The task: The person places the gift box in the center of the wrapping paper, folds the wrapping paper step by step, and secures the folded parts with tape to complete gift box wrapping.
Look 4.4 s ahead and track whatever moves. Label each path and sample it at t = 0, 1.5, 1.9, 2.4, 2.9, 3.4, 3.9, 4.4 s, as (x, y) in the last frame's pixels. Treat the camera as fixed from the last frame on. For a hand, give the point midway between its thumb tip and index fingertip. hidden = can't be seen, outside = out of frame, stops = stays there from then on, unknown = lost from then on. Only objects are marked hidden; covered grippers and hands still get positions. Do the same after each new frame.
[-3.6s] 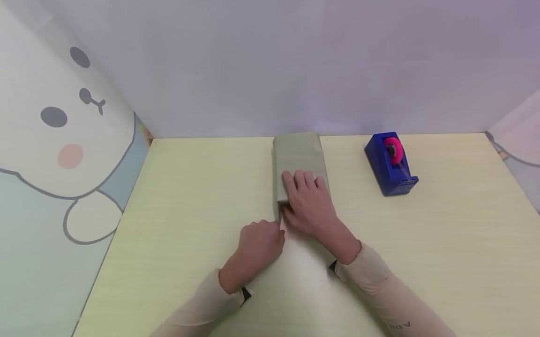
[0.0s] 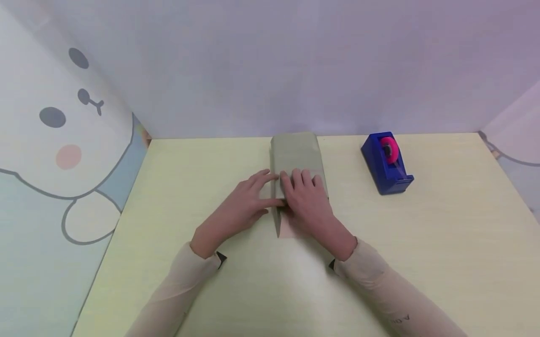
left hand: (274, 209) (281, 207) (292, 201) (290, 196) (291, 195) (295, 195) (301, 197) (302, 195)
right hand: (283, 188) (291, 229) (292, 230) (295, 224) (320, 194) (330, 215) (327, 209) (332, 224)

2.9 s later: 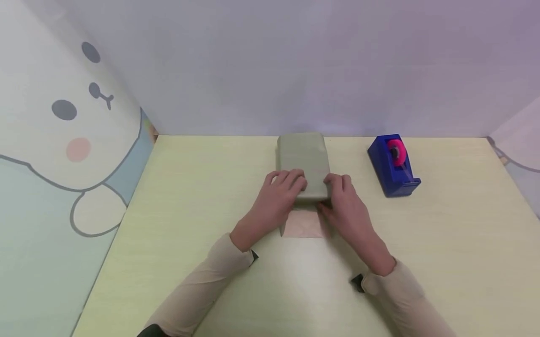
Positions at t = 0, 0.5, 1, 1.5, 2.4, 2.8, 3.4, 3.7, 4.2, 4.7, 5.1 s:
left hand: (297, 194) (301, 195) (307, 196) (308, 194) (308, 192) (306, 191) (308, 192) (308, 194) (308, 193) (305, 193) (304, 191)
right hand: (326, 194) (335, 215) (332, 209) (338, 224) (323, 220) (320, 215) (320, 216) (322, 219) (335, 219) (334, 222) (316, 243)

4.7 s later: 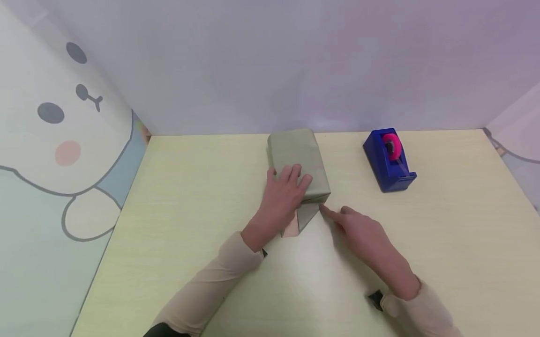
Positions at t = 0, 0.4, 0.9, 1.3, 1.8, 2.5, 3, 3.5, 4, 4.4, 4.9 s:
left hand: (300, 191) (299, 189) (299, 190) (299, 191) (300, 190) (281, 198) (296, 206) (299, 206) (300, 199) (299, 194) (302, 191)
right hand: (330, 220) (312, 241) (327, 214) (330, 203) (334, 196) (321, 197) stops

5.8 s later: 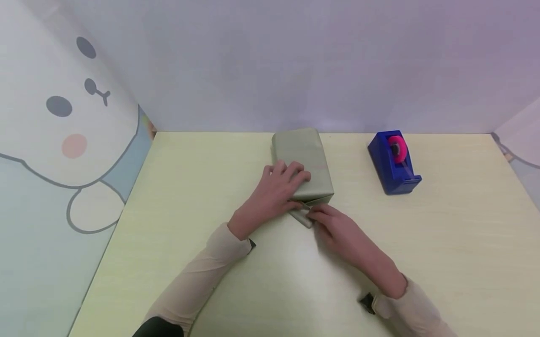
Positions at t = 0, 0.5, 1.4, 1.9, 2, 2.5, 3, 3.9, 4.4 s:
right hand: (314, 223) (313, 214) (312, 214) (312, 214) (311, 214) (316, 217) (333, 203) (312, 228) (315, 231)

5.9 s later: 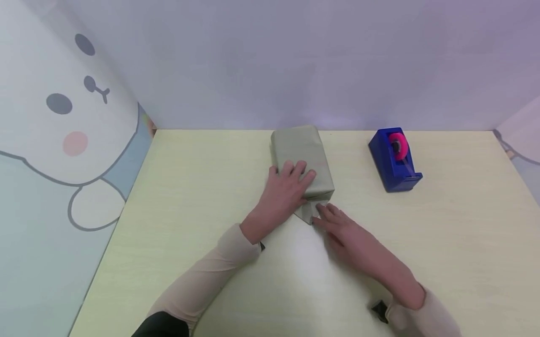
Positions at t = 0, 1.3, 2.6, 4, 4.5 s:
left hand: (309, 189) (304, 192) (299, 191) (299, 189) (297, 187)
right hand: (324, 230) (314, 232) (329, 212) (338, 194) (332, 180)

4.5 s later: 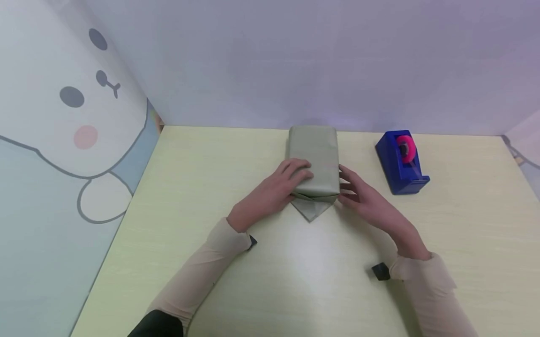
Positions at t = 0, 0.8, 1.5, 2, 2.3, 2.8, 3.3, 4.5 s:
left hand: (304, 186) (308, 186) (310, 186) (305, 185) (305, 189) (309, 188) (312, 187) (284, 199)
right hand: (339, 180) (348, 196) (313, 220) (320, 211) (319, 201) (317, 196) (317, 189) (316, 191)

